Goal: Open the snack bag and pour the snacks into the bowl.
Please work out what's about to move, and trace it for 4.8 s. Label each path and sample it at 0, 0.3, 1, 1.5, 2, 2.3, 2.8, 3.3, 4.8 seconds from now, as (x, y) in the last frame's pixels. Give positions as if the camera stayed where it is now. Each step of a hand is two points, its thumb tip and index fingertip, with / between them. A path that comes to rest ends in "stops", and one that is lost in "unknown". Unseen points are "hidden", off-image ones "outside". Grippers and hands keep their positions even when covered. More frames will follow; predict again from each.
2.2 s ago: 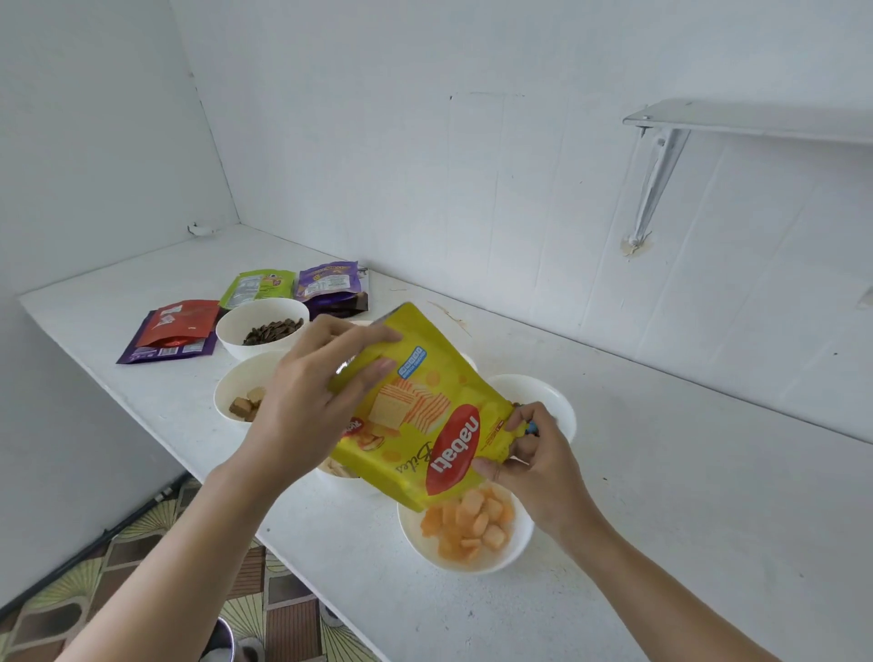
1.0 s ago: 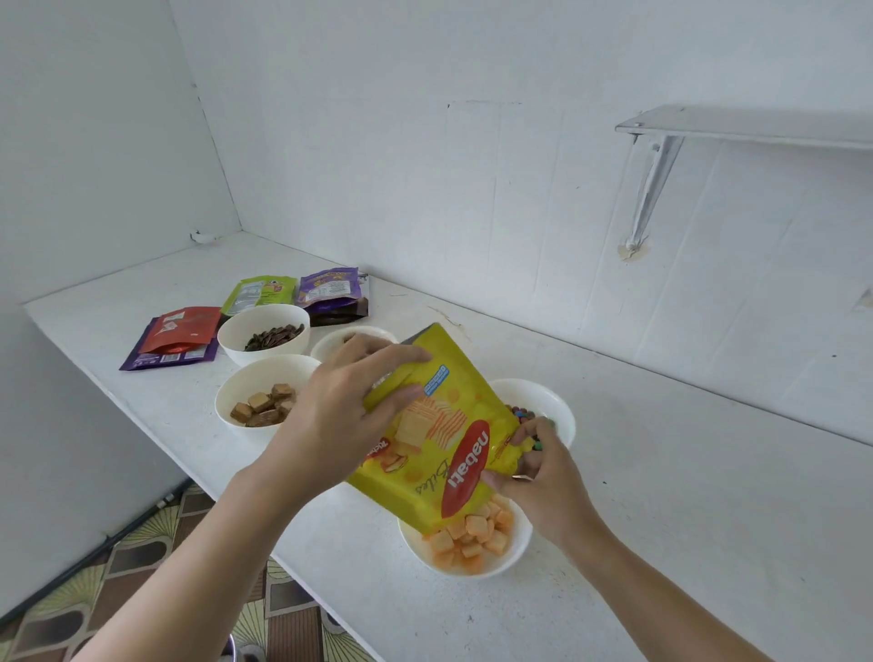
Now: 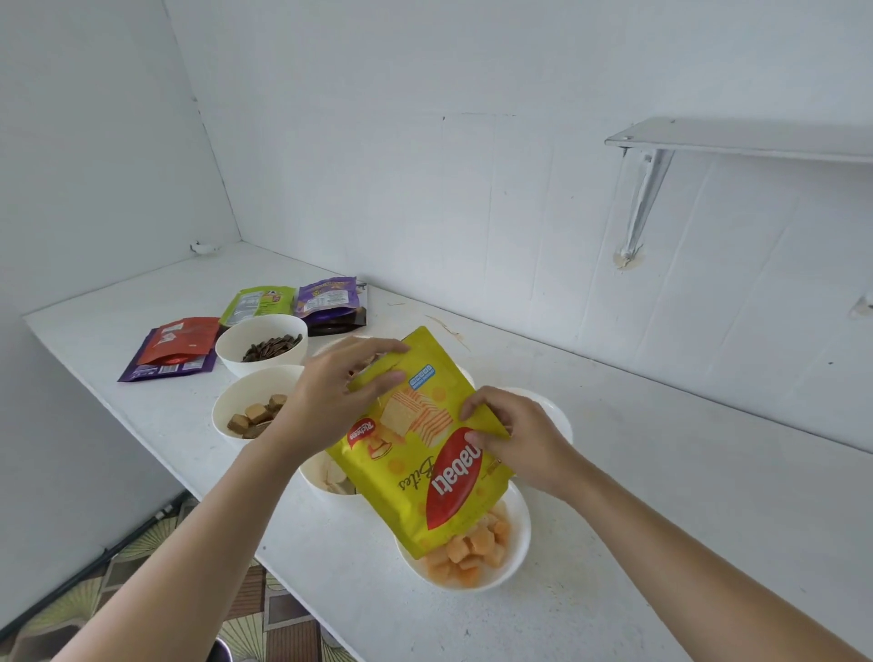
yellow Nabati snack bag: (420, 440) (452, 435) (470, 397) (478, 395) (466, 411) (466, 400) (454, 431) (448, 424) (407, 357)
left hand: (403, 370)/(410, 342) (393, 435)/(379, 391) (425, 432)/(429, 415) (433, 426)/(431, 413) (431, 420)/(418, 402) (434, 435)/(404, 368) (435, 393)/(424, 343) (425, 380)/(422, 372) (344, 344)/(344, 332)
right hand: (465, 430)/(463, 420) (489, 437)/(492, 419) (515, 425)/(525, 414) (512, 433)/(522, 418) (494, 456)/(502, 435) (493, 412)/(523, 360) (475, 378)/(511, 304) (466, 363)/(486, 358) (476, 373)/(521, 326)

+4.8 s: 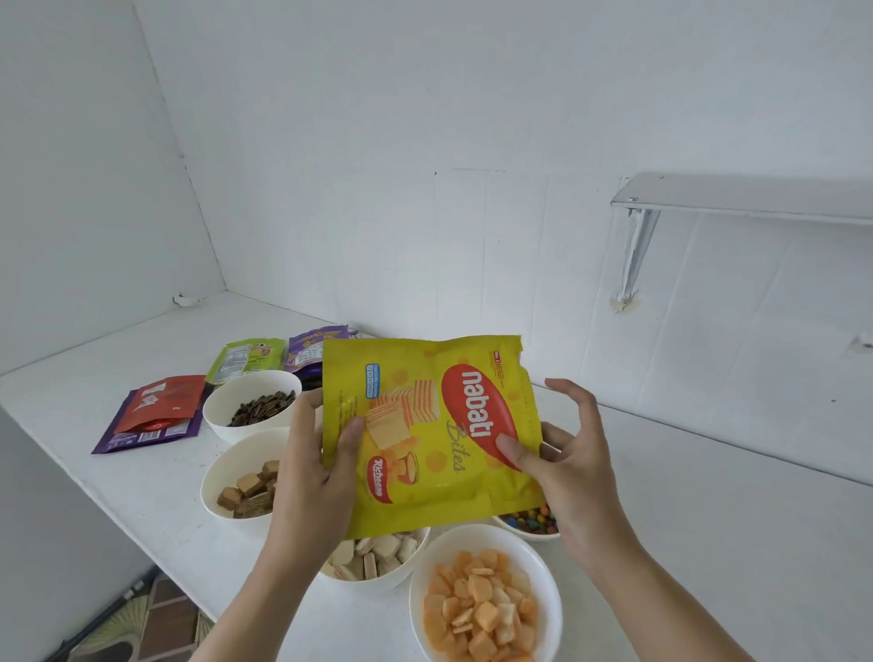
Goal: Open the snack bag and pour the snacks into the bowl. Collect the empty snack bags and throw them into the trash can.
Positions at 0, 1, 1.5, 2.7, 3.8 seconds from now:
yellow Nabati snack bag: (428, 431) (282, 482) outside outside outside
left hand: (357, 417)/(358, 407) (283, 430)/(280, 369) outside outside outside
right hand: (498, 440)/(540, 387) (315, 423)/(305, 388) outside outside outside

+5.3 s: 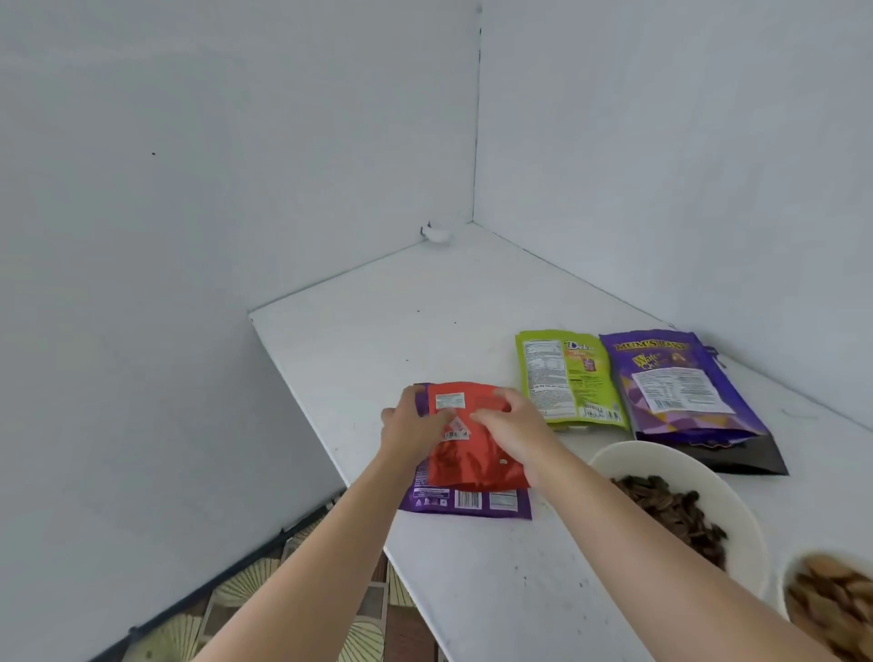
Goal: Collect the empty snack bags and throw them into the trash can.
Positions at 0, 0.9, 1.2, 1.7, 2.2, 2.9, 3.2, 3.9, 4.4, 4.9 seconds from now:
red and purple snack bags: (468, 448) (409, 483) (325, 564) outside outside outside outside outside stops
left hand: (456, 405)/(434, 389) (381, 449)/(350, 384) (320, 494)/(287, 405) outside outside outside outside outside outside/(299, 644) (532, 358)/(523, 353)
right hand: (472, 410)/(485, 391) (419, 421)/(449, 356) (343, 475)/(386, 376) outside outside outside outside outside (384, 647)/(386, 643) (638, 353)/(624, 365)

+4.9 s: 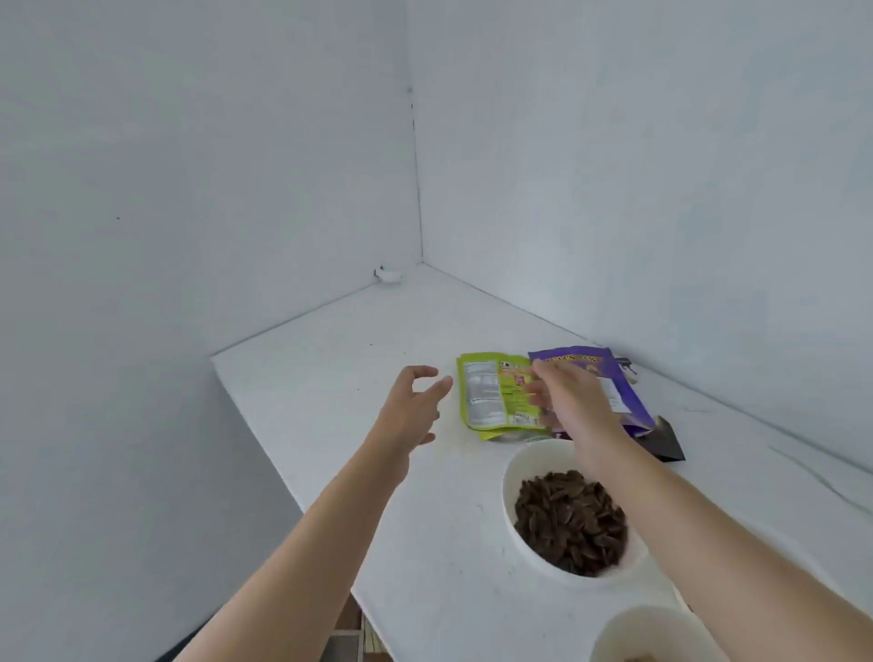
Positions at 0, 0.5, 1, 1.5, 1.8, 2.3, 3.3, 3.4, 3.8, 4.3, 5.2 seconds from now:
green Deka snack bags: (499, 394) (501, 396) (497, 402) (439, 403) (428, 409) (427, 459) outside outside outside outside outside
left hand: (446, 372)/(442, 370) (483, 370)/(472, 368) (489, 401)/(469, 378) (434, 404)/(416, 354) (427, 415)/(397, 353) (423, 428)/(406, 369) (216, 635)/(167, 545) outside/(83, 615) outside outside outside
right hand: (534, 362)/(524, 374) (524, 359)/(525, 360) (516, 377)/(515, 375) (455, 383)/(471, 355) (432, 394)/(454, 336) (440, 448)/(448, 367) (223, 628)/(197, 522) outside/(122, 591) outside outside outside

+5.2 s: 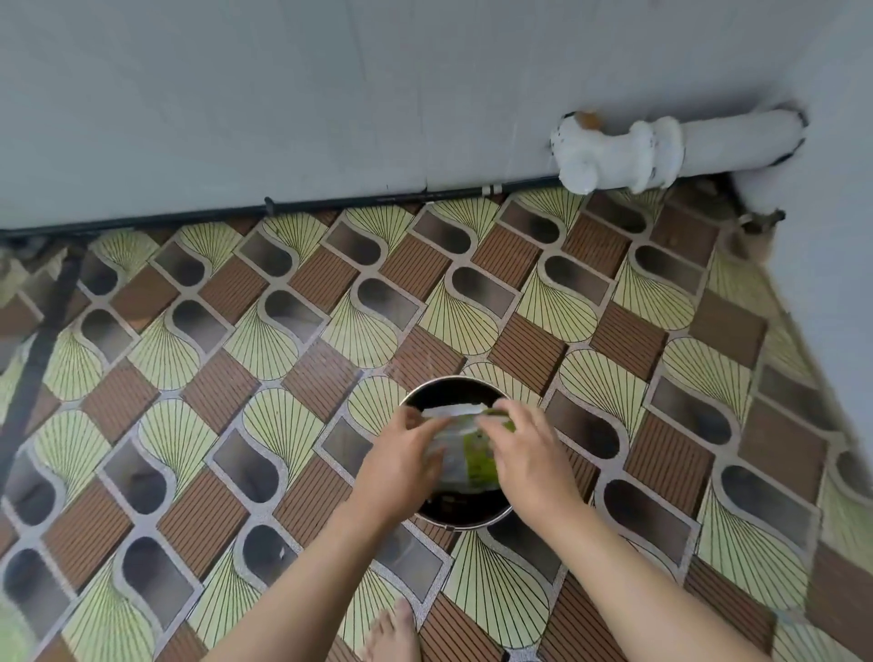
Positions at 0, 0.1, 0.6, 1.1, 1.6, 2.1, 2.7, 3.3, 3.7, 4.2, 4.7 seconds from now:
green Deka snack bags: (461, 450) (462, 459) (500, 574) stops
left hand: (446, 445)/(451, 415) (449, 462)/(442, 454) unknown
right hand: (493, 444)/(480, 411) (487, 469)/(482, 435) unknown

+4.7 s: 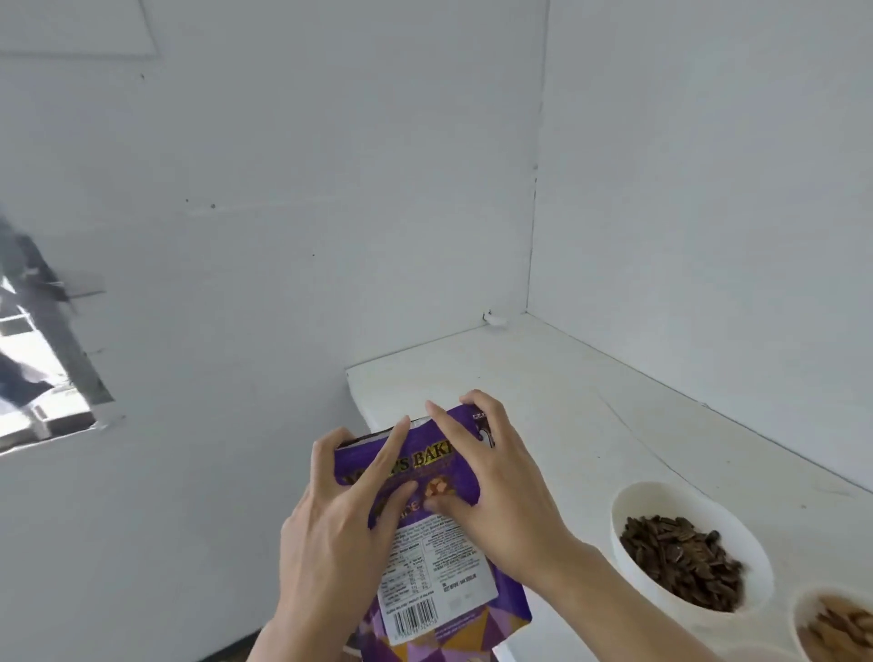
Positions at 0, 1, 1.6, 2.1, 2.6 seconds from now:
purple Mum's Bake and brown snack bags: (430, 539) outside outside outside outside
left hand: (417, 497)/(405, 427) outside outside outside outside
right hand: (421, 488)/(431, 399) outside outside outside outside

